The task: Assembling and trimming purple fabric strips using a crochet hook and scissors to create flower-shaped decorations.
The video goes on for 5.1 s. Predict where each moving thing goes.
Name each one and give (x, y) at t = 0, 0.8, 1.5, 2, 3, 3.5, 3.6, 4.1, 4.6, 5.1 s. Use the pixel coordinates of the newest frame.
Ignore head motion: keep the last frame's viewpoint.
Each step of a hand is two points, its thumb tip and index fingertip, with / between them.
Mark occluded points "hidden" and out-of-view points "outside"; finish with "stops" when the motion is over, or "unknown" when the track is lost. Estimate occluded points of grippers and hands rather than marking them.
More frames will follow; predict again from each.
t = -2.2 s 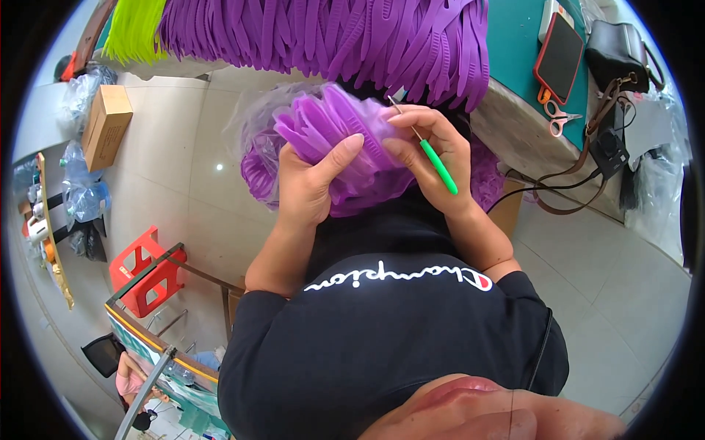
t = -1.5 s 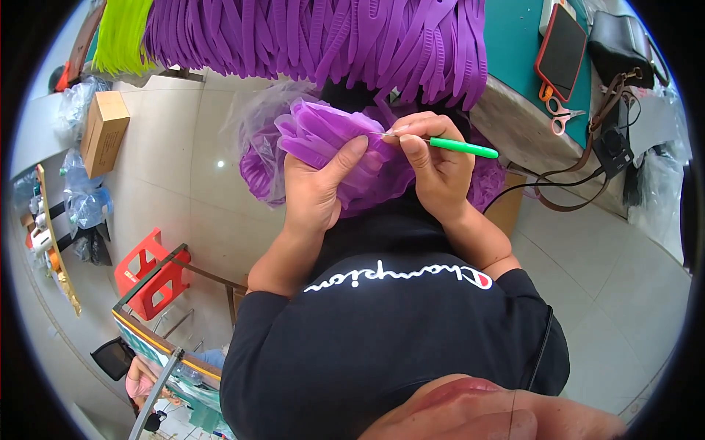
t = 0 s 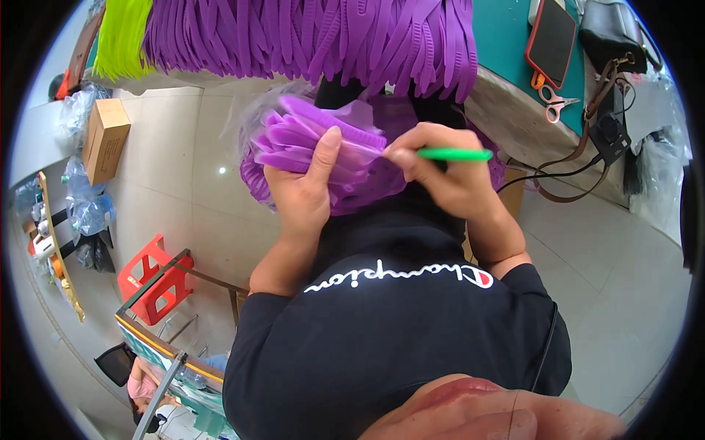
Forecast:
green-handled hook tool: (443, 154) (456, 175) (467, 194) (421, 186) (442, 211) (415, 197) (465, 174) (584, 190) (470, 192) (437, 186)
bundle of purple strips: (325, 148) (325, 165) (324, 164) (315, 164) (332, 155) (340, 152) (339, 158) (352, 168) (335, 167) (332, 162)
left hand: (338, 132)/(334, 129) (232, 135)/(214, 126) (316, 151)/(263, 111) (325, 152)/(318, 119) (347, 142)/(346, 143) (349, 142)/(348, 147) (346, 143)/(342, 140) (299, 131)/(269, 94) (352, 170)/(283, 102) (355, 166)/(293, 100)
right hand: (405, 153)/(405, 155) (634, 178)/(629, 179) (491, 191)/(435, 191) (395, 175)/(378, 193) (407, 196)/(419, 188) (383, 170)/(402, 188) (412, 151)/(428, 186) (573, 179)/(580, 175) (464, 177)/(455, 196) (413, 160)/(416, 192)

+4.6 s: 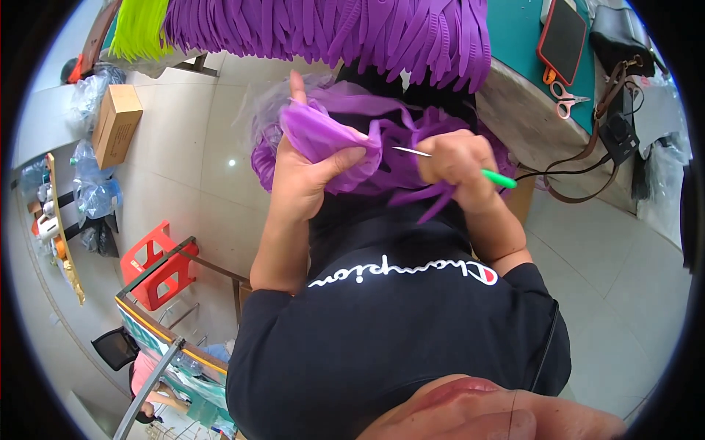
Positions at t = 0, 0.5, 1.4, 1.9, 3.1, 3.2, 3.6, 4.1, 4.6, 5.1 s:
green-handled hook tool: (479, 173) (446, 167) (440, 198) (423, 192) (561, 176) (501, 164) (437, 170) (433, 168) (535, 94) (438, 196)
bundle of purple strips: (347, 145) (344, 141) (355, 144) (358, 136) (378, 152) (362, 151) (354, 147) (356, 147) (374, 160) (358, 144)
left hand: (363, 150)/(298, 86) (366, 145)/(308, 82) (364, 122)/(360, 128) (369, 123)/(362, 128) (326, 132)/(339, 123) (338, 137)/(346, 123) (354, 139)/(358, 130) (355, 145)/(357, 131) (371, 155)/(370, 148) (369, 128)/(370, 130)
right hand: (473, 155)/(464, 179) (423, 140)/(426, 174) (401, 182)/(422, 179) (385, 158)/(402, 167) (553, 169)/(532, 178) (492, 162)/(478, 179) (407, 166)/(409, 181) (399, 158)/(407, 174) (513, 88)/(512, 110) (395, 182)/(409, 176)

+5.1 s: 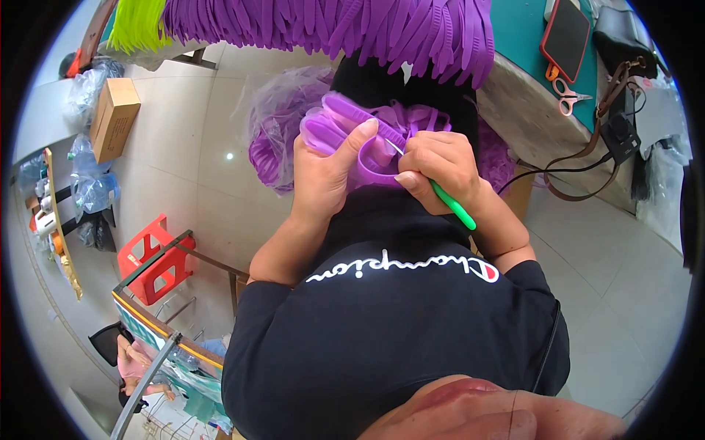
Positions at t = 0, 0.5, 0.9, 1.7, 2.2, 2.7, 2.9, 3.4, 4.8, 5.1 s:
green-handled hook tool: (439, 191) (453, 161) (427, 152) (489, 159) (473, 141) (442, 169) (522, 81) (455, 119) (473, 126) (454, 137)
bundle of purple strips: (358, 137) (358, 141) (361, 141) (381, 155) (365, 156) (362, 149) (379, 163) (360, 147) (364, 153) (359, 150)
left hand: (369, 121)/(370, 123) (367, 133)/(362, 130) (383, 146)/(376, 123) (363, 141)/(386, 134) (346, 122)/(365, 123) (374, 145)/(359, 121) (376, 173)/(374, 147) (360, 133)/(363, 120) (372, 143)/(372, 137) (371, 143)/(369, 136)
right hand: (395, 177)/(409, 171) (417, 149)/(428, 162) (390, 144)/(396, 145) (479, 150)/(461, 168) (432, 123)/(438, 155) (410, 137)/(394, 147) (496, 67)/(474, 76) (440, 108)/(417, 128) (459, 119)/(432, 137) (428, 134)/(397, 115)

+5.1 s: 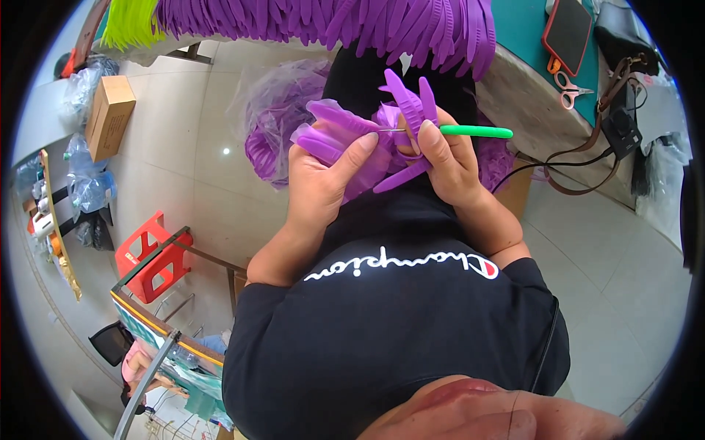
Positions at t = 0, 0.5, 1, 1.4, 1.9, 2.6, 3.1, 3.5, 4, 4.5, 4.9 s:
green-handled hook tool: (457, 130) (457, 137) (453, 144) (444, 113) (543, 80) (442, 198) (431, 170) (438, 143) (567, 149) (469, 128) (465, 129)
bundle of purple strips: (358, 143) (354, 144) (357, 143) (360, 141) (397, 181) (362, 133) (358, 130) (361, 136) (383, 147) (369, 133) (367, 133)
left hand: (370, 136)/(368, 129) (369, 136)/(364, 126) (371, 136)/(366, 126) (371, 133)/(363, 120) (367, 258)/(365, 244) (374, 122)/(373, 125) (373, 132)/(369, 128) (383, 134)/(379, 131) (310, 105)/(329, 100) (377, 135)/(378, 115) (379, 141)/(380, 118)
right hand: (430, 127)/(398, 107) (416, 138)/(391, 106) (406, 137)/(383, 111) (410, 115)/(395, 120) (505, 53)/(489, 60) (388, 192)/(400, 169) (393, 164)/(392, 154) (398, 138)/(390, 132) (574, 133)/(543, 139) (454, 111)/(440, 144) (446, 109)/(434, 141)

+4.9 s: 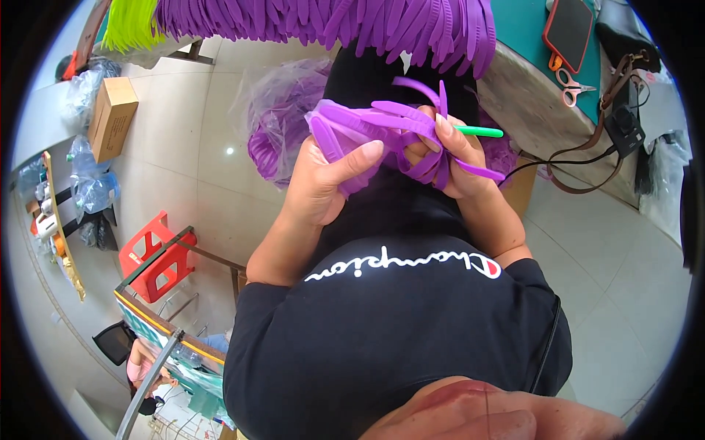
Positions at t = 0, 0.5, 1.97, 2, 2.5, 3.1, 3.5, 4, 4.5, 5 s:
green-handled hook tool: (465, 130) (462, 132) (544, 95) (537, 95) (470, 170) (445, 156) (450, 135) (478, 176) (504, 225) (479, 269)
bundle of purple strips: (366, 134) (361, 134) (399, 186) (394, 181) (366, 141) (363, 135) (368, 140) (419, 179) (406, 216) (398, 244)
left hand: (377, 143)/(379, 119) (373, 136)/(367, 117) (349, 267)/(358, 243) (351, 254)/(359, 230) (384, 129)/(389, 129) (378, 130)/(378, 129) (385, 138)/(382, 129) (326, 120)/(337, 111) (416, 224)/(407, 173) (422, 258)/(413, 224)
right hand: (445, 109)/(434, 142) (439, 115)/(427, 146) (523, 69)/(504, 64) (522, 70)/(502, 67) (438, 175)/(422, 176) (409, 147)/(409, 144) (408, 139)/(400, 133) (598, 188)/(571, 190) (493, 223)/(467, 231) (447, 267)/(440, 241)

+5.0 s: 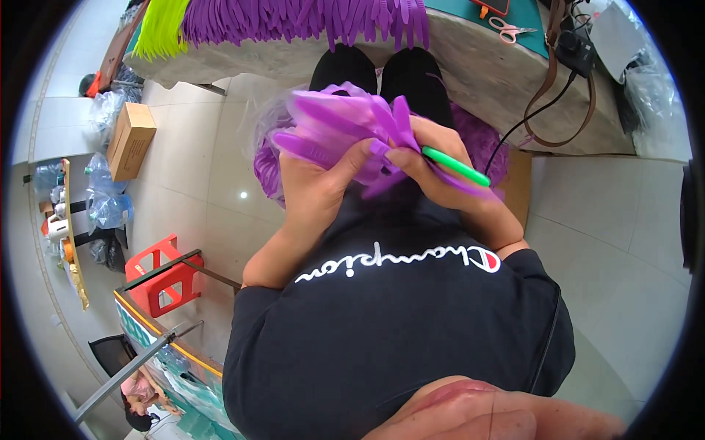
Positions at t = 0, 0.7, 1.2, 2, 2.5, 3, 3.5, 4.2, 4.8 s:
green-handled hook tool: (443, 158) (467, 208) (430, 239) (440, 147) (455, 166) (471, 190) (464, 184) (504, 171) (456, 206)
bundle of purple strips: (347, 130) (362, 172) (347, 172) (376, 174) (431, 152) (376, 177) (376, 173) (398, 184) (375, 185)
left hand: (374, 145)/(357, 108) (363, 151)/(368, 142) (363, 168)/(364, 165) (389, 175)/(386, 142) (323, 114)/(325, 97) (380, 188)/(362, 117) (380, 185)/(356, 118) (365, 158)/(365, 150) (371, 166)/(368, 166)
right hand: (398, 145)/(396, 141) (417, 202)/(417, 191) (382, 225)/(390, 211) (409, 144)/(383, 134) (587, 163)/(558, 168) (449, 184)/(415, 179) (428, 172)/(395, 158) (454, 163)/(429, 145) (413, 211)/(394, 185)

